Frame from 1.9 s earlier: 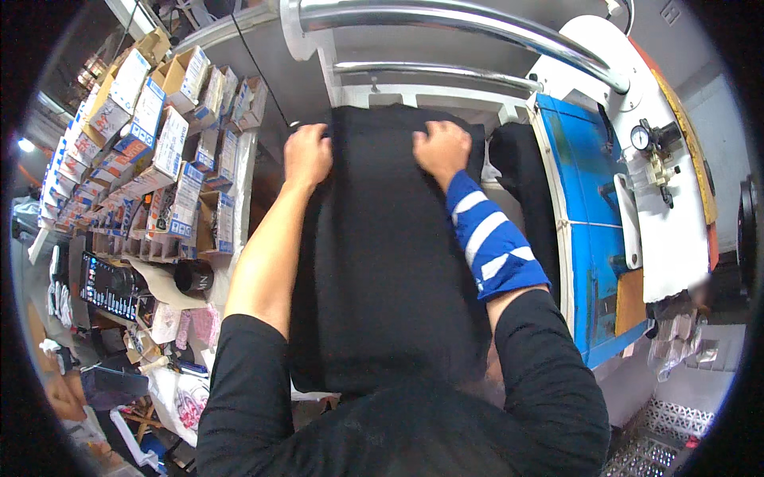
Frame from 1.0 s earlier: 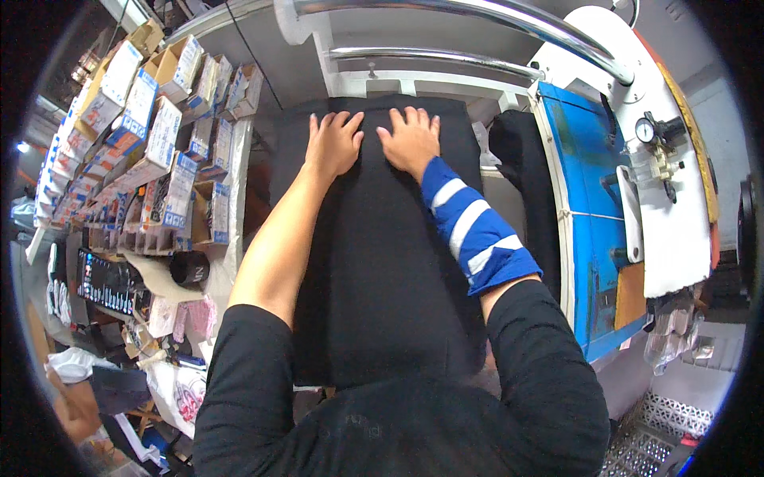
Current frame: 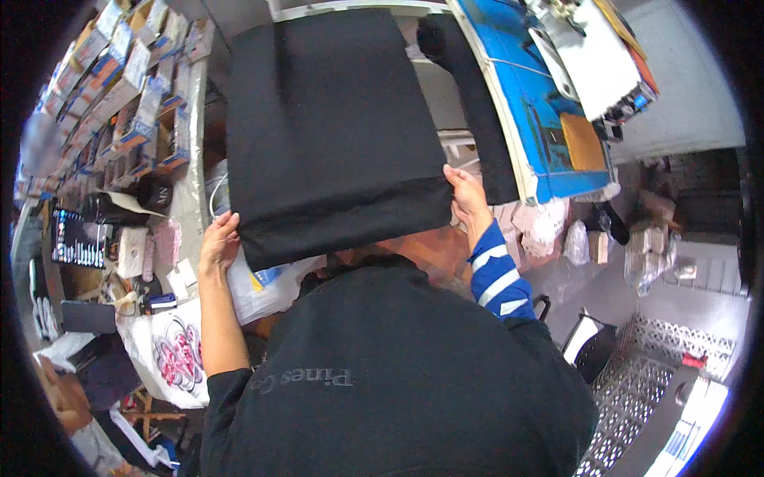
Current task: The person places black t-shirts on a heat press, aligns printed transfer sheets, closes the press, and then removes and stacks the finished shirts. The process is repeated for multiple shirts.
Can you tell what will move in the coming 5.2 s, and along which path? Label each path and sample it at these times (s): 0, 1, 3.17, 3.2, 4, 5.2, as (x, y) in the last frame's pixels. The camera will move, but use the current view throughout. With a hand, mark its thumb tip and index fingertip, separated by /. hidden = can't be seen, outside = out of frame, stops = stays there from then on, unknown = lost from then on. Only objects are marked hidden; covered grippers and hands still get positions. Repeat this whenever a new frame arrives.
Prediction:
black t-shirt: (334, 125) (328, 120) (329, 125) (329, 126) (327, 119) (328, 108)
left hand: (237, 214)/(241, 208) (240, 215)/(250, 212) (224, 69)/(224, 80) (225, 69)/(225, 80) (220, 61)/(220, 70) (221, 56)/(222, 53)
right hand: (446, 165)/(438, 169) (455, 167)/(446, 169) (412, 58)/(414, 69) (408, 59)/(406, 72) (422, 46)/(438, 49) (381, 24)/(392, 23)

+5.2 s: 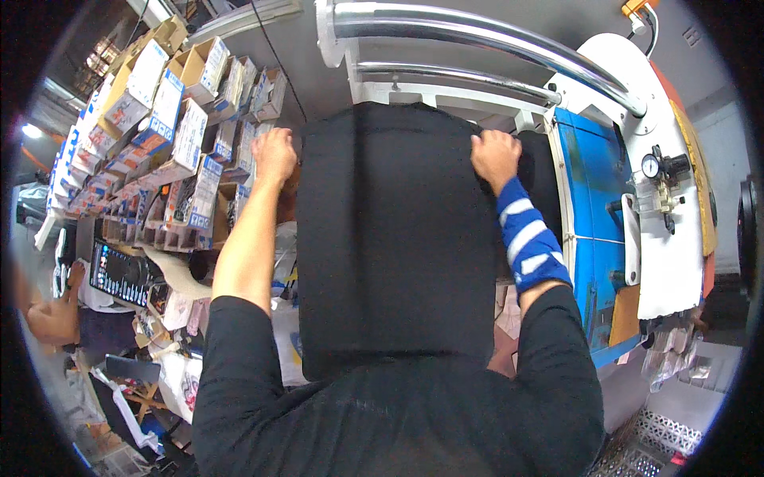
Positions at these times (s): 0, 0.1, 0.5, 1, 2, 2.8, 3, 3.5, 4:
black t-shirt: (400, 227) (396, 234) (397, 242) (397, 251) (397, 253) (384, 251) stops
printed transfer sheet: (185, 388) (185, 388) (185, 388) (185, 388) (185, 388) (185, 388) (212, 402) (213, 394) (166, 456)
left hand: (291, 138)/(292, 131) (284, 163)/(285, 151) (309, 314)/(297, 296) (308, 319)/(310, 311) (320, 317)/(312, 308) (263, 376)/(241, 379) (258, 379)/(241, 380) (229, 412)/(229, 412) outside
right hand: (472, 139)/(483, 138) (484, 169)/(496, 159) (490, 310)/(495, 300) (506, 311)/(497, 304) (499, 294)/(505, 290) (407, 312)/(408, 298) (393, 302)/(398, 279) (386, 311)/(393, 287) (382, 318)/(387, 292)

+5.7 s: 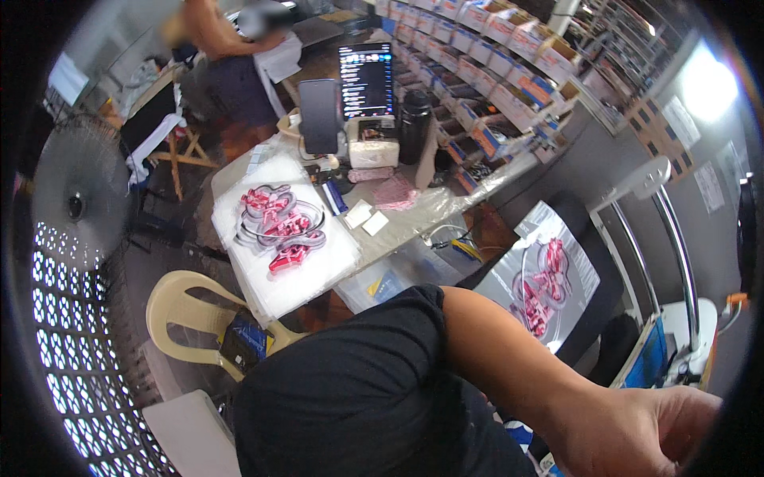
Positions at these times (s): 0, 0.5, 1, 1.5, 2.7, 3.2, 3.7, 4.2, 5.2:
printed transfer sheet: (540, 284) (532, 292) (526, 297) (551, 303) stops
right hand: (542, 355)/(539, 356) (534, 354)/(532, 354) (540, 350)/(535, 350) (554, 358)/(557, 361) (534, 361)/(552, 353) stops

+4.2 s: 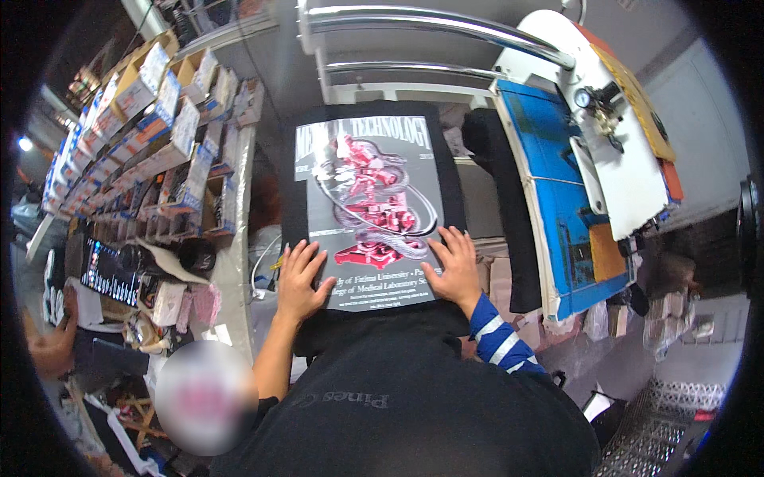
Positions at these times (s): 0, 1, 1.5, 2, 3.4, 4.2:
left hand: (333, 280)/(324, 253) (335, 281)/(326, 253) (335, 280)/(326, 253) (345, 207)/(344, 193) (323, 260)/(319, 245) (274, 177)/(293, 184)

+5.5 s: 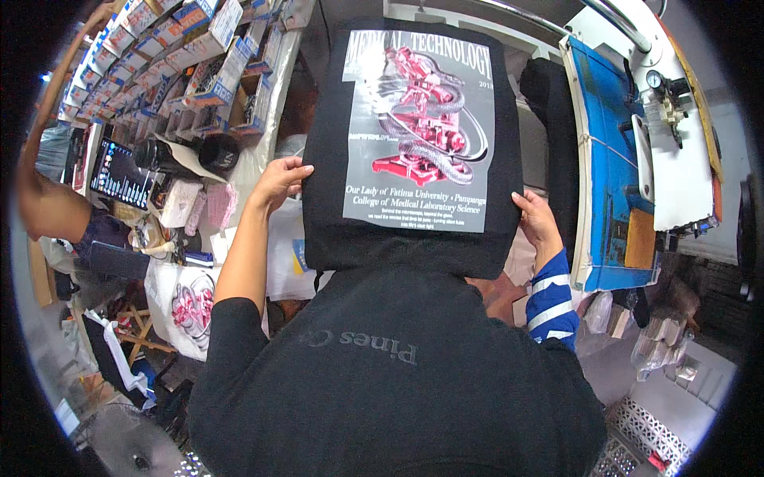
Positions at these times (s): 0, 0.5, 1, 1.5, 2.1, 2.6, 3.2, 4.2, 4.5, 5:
black t-shirt: (413, 143) (422, 149) (412, 149) (344, 129) stops
blue and white heat press head: (627, 161) (627, 161) (627, 161) (627, 161) (627, 161) (618, 154) (522, 134) (412, 102) stops
black t-shirt with printed graphic: (555, 143) (555, 143) (555, 143) (555, 143) (555, 143) (555, 143) (555, 143) (555, 143) (555, 143) (593, 207)
left hand: (310, 167)/(311, 166) (295, 181)/(296, 181) (298, 182)/(298, 181) (397, 237)/(403, 227) (420, 226)/(421, 221) (382, 211)/(380, 201) (274, 219)/(274, 215) (414, 304)/(412, 296) (529, 239)/(528, 239) (599, 230)/(608, 229)
right hand: (515, 191)/(511, 192) (516, 207)/(514, 199) (521, 207)/(520, 199) (634, 230)/(637, 224) (670, 230)/(674, 233) (639, 210)/(654, 224) (556, 215)/(634, 206) (527, 254)/(535, 238) (567, 279)/(572, 271) (631, 363)/(635, 360)

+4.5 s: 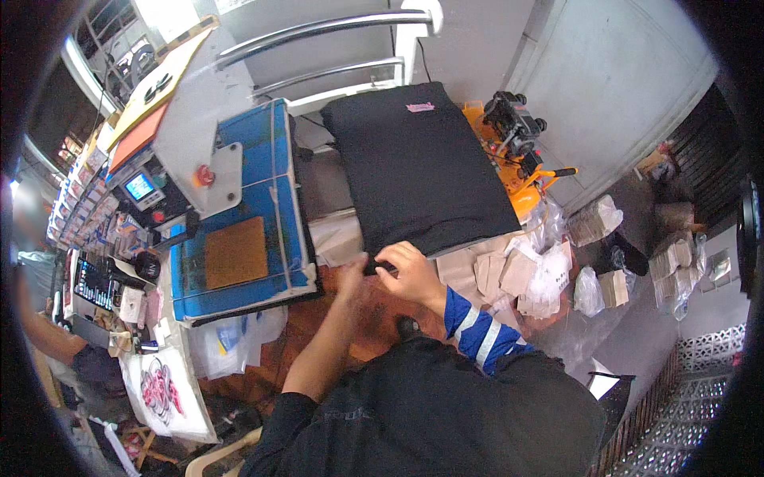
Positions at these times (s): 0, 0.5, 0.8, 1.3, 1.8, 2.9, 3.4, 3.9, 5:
black t-shirt with printed graphic: (420, 167) (437, 190) (330, 364) (370, 432) (417, 354) (442, 250) (403, 142) (409, 176) (420, 180)
left hand: (360, 254)/(368, 255) (370, 198)/(396, 192) (325, 343)/(318, 322) (362, 427)/(345, 411) (417, 379)/(416, 373) (347, 272)/(350, 263) (306, 89)/(300, 91) (327, 108)/(321, 103) (350, 250)/(355, 255)
right hand: (377, 265)/(379, 255) (463, 308)/(449, 299) (495, 350)/(425, 389) (380, 447)/(372, 439) (472, 355)/(466, 349) (543, 211)/(533, 205) (464, 58)/(464, 58) (439, 87)/(441, 85) (508, 210)/(509, 213)

